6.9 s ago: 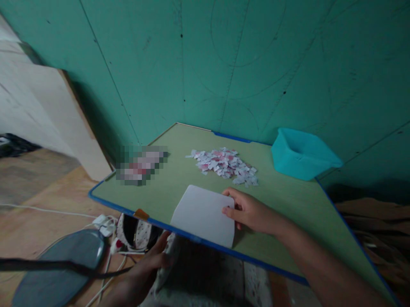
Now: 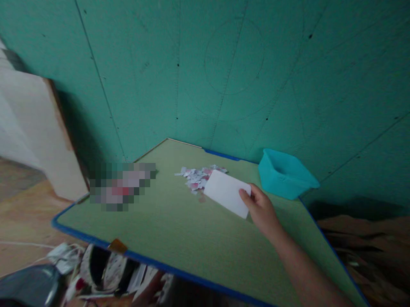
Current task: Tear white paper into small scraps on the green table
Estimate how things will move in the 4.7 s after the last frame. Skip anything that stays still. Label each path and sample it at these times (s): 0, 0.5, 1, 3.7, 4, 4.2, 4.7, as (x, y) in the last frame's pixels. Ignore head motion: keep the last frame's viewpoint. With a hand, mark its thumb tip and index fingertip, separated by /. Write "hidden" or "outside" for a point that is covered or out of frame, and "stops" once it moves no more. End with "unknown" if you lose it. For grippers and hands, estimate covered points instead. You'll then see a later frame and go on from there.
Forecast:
white paper sheet: (227, 193) (222, 200) (218, 201) (202, 238) (199, 243) (199, 243) (201, 245)
small reddish scrap: (202, 199) (200, 211) (198, 214) (184, 264) (181, 271) stops
right hand: (241, 191)/(239, 191) (237, 194)/(235, 194) (232, 196)/(230, 195) (219, 232)/(220, 231) (215, 237)/(218, 234) (216, 238)/(217, 235) (218, 240)/(219, 238)

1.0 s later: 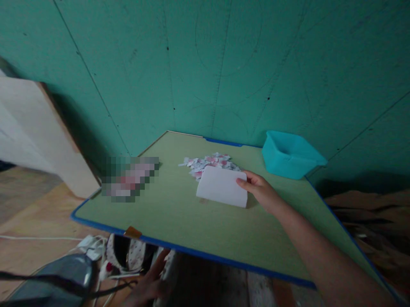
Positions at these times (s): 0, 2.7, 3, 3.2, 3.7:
white paper sheet: (222, 187) (210, 221) (206, 226) stops
stained white rectangular bin: (211, 282) (196, 286) (198, 299) (199, 302) (200, 304)
small reddish scrap: (204, 200) (195, 245) (193, 251) stops
left hand: (161, 289)/(166, 244) (140, 290)/(143, 251) (151, 291)/(153, 250) (148, 291)/(155, 256) (150, 290)/(152, 257)
right hand: (236, 181)/(234, 180) (225, 215)/(226, 214) (221, 219)/(224, 216) (222, 220)/(224, 218) (225, 222)/(226, 220)

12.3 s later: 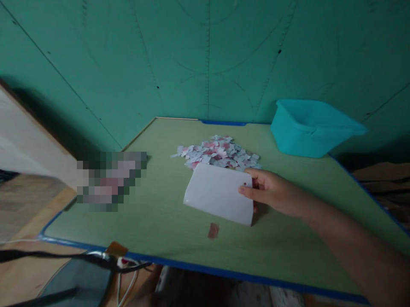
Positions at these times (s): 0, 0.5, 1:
white paper sheet: (219, 194) (213, 207) (212, 217)
small reddish scrap: (213, 230) (210, 241) (208, 254)
right hand: (239, 191)/(237, 187) (235, 205)/(233, 196) (233, 211)/(233, 202)

